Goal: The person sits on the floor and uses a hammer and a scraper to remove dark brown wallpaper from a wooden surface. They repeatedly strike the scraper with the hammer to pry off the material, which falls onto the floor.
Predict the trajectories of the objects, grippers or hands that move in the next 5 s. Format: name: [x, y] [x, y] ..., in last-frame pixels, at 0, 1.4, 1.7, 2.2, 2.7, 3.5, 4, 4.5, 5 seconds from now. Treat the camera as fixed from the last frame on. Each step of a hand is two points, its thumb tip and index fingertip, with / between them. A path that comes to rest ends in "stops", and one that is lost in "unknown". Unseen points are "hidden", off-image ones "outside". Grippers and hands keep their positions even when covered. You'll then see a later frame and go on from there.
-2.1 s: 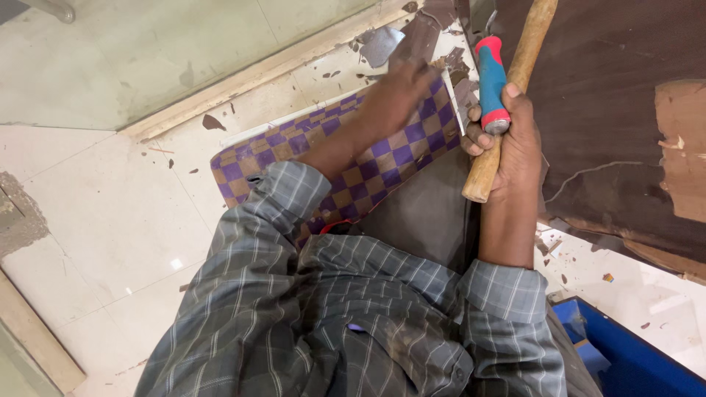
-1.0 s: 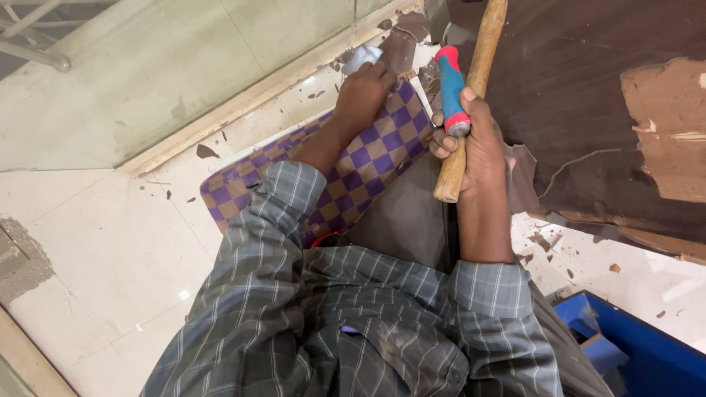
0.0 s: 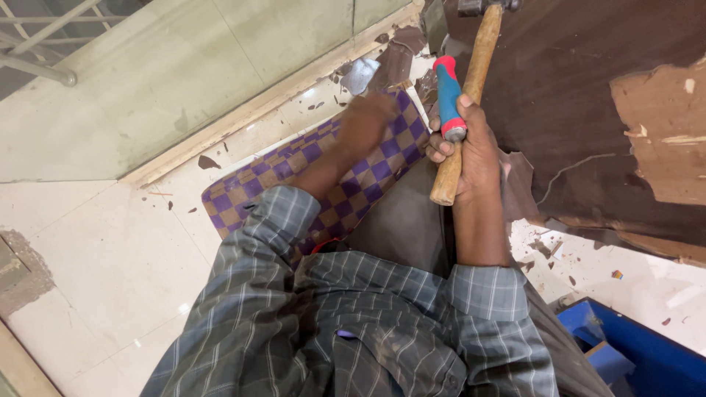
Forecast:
wooden-handled ball-peen hammer: [473, 88] [620, 210] [654, 248] [613, 252] [597, 236] outside outside [684, 299] [703, 302]
scraper with blue and pink handle: [445, 69] [594, 186] [638, 217] [603, 187] outside outside outside outside outside
left hand: [385, 116]/[393, 112] [550, 196]/[613, 206] [616, 240]/[647, 240] [594, 214]/[625, 203] outside outside outside outside outside
right hand: [467, 97]/[451, 105] [573, 221]/[567, 223] [631, 250]/[607, 250] [585, 249]/[576, 254] [560, 240]/[565, 244] [634, 270]/[636, 272] [670, 303]/[664, 309] [620, 272]/[621, 282] [620, 276]/[618, 285]

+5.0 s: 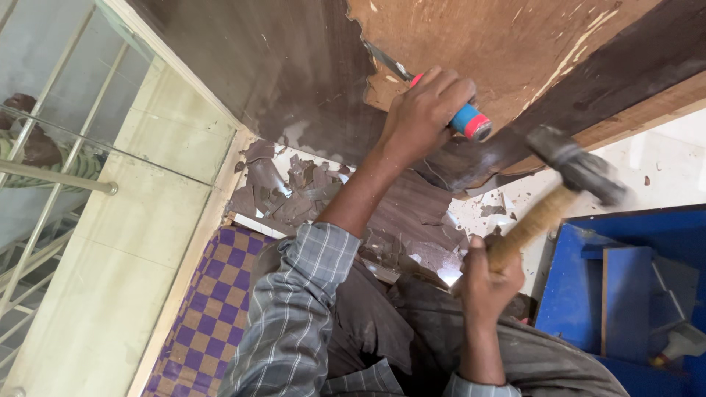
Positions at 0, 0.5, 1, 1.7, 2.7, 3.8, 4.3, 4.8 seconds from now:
wooden-handled ball-peen hammer: [542, 218] [545, 220] [548, 218] [525, 230] [508, 200] [558, 266] [577, 294] [577, 315]
scraper with blue and pink handle: [421, 85] [418, 85] [414, 82] [409, 82] [425, 92] [429, 72] stops
left hand: [458, 117]/[465, 98] [453, 117]/[462, 93] [449, 115]/[460, 90] [447, 109]/[454, 89] [480, 130]/[480, 110] [465, 119]/[486, 93] [478, 114]/[486, 88] [473, 108]/[481, 86]
right hand: [477, 241]/[481, 250] [476, 242]/[480, 249] [478, 242]/[482, 247] [459, 236]/[466, 239] [464, 233]/[468, 238] [473, 249]/[465, 259] [484, 256]/[476, 265] [480, 258]/[481, 266]

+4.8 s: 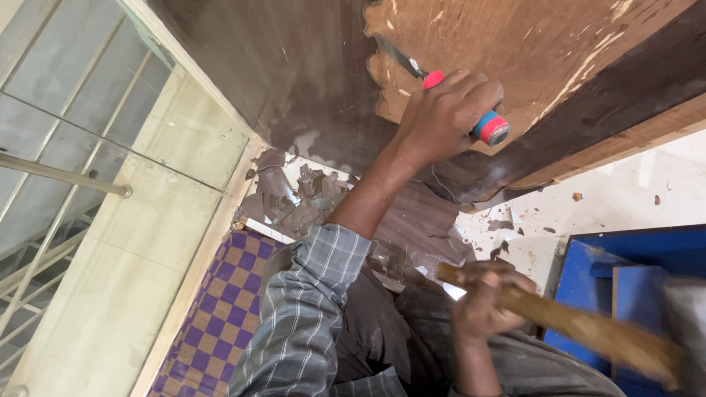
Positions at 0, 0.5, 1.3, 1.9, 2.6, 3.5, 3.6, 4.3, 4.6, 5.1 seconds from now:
wooden-handled ball-peen hammer: [590, 329] [583, 296] [586, 259] [546, 247] [482, 243] [425, 235] [419, 252] [412, 257] [413, 247] [517, 205]
scraper with blue and pink handle: [436, 83] [435, 83] [431, 81] [423, 83] [408, 102] [398, 115] [402, 113] [416, 138] [405, 171] [395, 131]
left hand: [482, 120]/[490, 100] [483, 115]/[488, 97] [472, 112]/[482, 95] [463, 114]/[473, 95] [462, 128]/[445, 117] [430, 123]/[408, 120] [431, 119]/[410, 116] [440, 152]/[432, 130] [426, 181]/[428, 157] [430, 156]/[432, 119]
right hand: [490, 269]/[491, 278] [478, 258]/[484, 263] [490, 257]/[490, 266] [470, 248]/[472, 254] [462, 251]/[468, 243] [419, 269]/[428, 238] [412, 271]/[415, 248] [399, 267]/[401, 255] [395, 261]/[397, 246] [493, 276]/[520, 235]

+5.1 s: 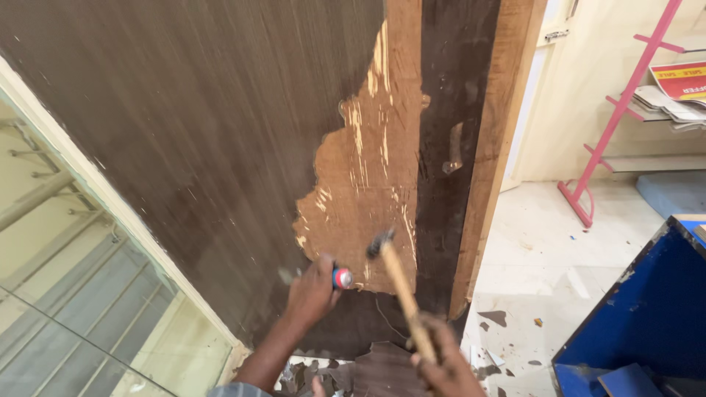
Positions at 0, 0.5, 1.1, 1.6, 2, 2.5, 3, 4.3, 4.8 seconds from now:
wooden-handled ball-peen hammer: [406, 300] [577, 201] [595, 176] [600, 197] [526, 185] [528, 184] [552, 182] [530, 191] [537, 182]
scraper with blue and pink handle: [312, 277] [428, 104] [468, 54] [467, 53] [461, 48] [462, 44] [458, 43] [441, 49] [440, 53]
left hand: [341, 287]/[331, 263] [462, 148]/[472, 139] [504, 84]/[540, 58] [505, 90]/[537, 59] [499, 78]/[530, 45] [495, 79]/[517, 53] [492, 79]/[514, 49] [471, 71]/[486, 58] [467, 79]/[477, 70]
right hand: [416, 360]/[420, 321] [517, 267]/[552, 232] [535, 244]/[575, 210] [534, 254]/[537, 235] [498, 245]/[501, 223] [498, 239]/[497, 225] [511, 239]/[507, 226] [500, 230]/[497, 221] [502, 232]/[501, 226]

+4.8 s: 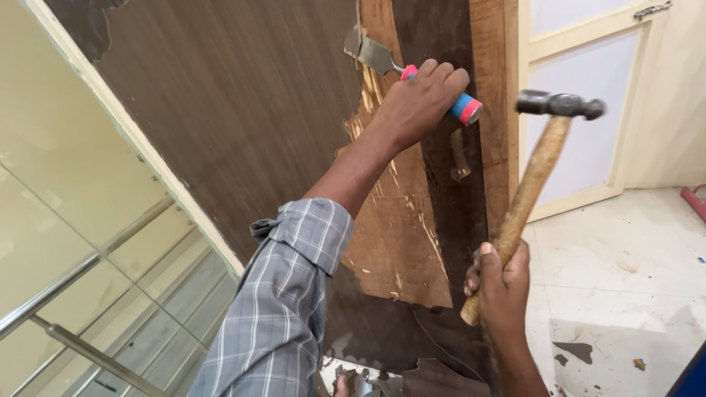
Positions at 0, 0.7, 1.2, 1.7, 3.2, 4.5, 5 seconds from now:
wooden-handled ball-peen hammer: [526, 193] [513, 199] [541, 199] [594, 205] [626, 286] [480, 224] [610, 240]
scraper with blue and pink handle: [411, 75] [396, 153] [418, 105] [420, 105] [422, 96] [379, 104] [396, 129]
left hand: [444, 95]/[451, 86] [414, 185]/[421, 182] [453, 127]/[465, 111] [455, 138]/[475, 114] [463, 123]/[481, 94] [427, 103]/[415, 80] [433, 150]/[438, 131]
right hand: [486, 246]/[491, 240] [479, 253]/[486, 238] [497, 250]/[503, 244] [509, 263]/[522, 249] [537, 278]/[575, 270] [461, 273]/[465, 262] [537, 268]/[550, 259]

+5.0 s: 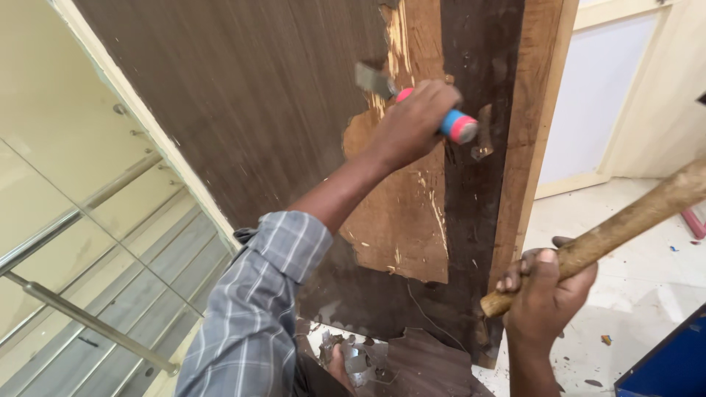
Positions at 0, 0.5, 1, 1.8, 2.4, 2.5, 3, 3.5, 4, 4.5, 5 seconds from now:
wooden-handled ball-peen hammer: [623, 226] [608, 202] [618, 271] [533, 191] [562, 200] [597, 248] [599, 248] [601, 250] [593, 238] [594, 228] [582, 204]
scraper with blue and pink handle: [407, 98] [428, 74] [429, 71] [432, 69] [434, 72] [434, 71] [433, 72] [432, 73] [426, 71] [419, 77] [423, 83]
left hand: [444, 123]/[452, 103] [472, 105]/[481, 79] [479, 107]/[481, 75] [476, 98]/[483, 68] [482, 92]/[486, 66] [483, 92]/[487, 66] [476, 89]/[484, 65] [470, 87]/[484, 68] [462, 87]/[476, 65] [458, 94]/[470, 77] [467, 100]/[470, 78]
right hand: [544, 250]/[557, 241] [524, 246]/[536, 237] [520, 274]/[548, 263] [480, 255]/[491, 246] [495, 252]/[506, 242] [521, 258]/[541, 250] [525, 258]/[545, 250] [526, 257]/[545, 251] [512, 254]/[528, 246] [526, 251]/[544, 241] [508, 254]/[523, 244]

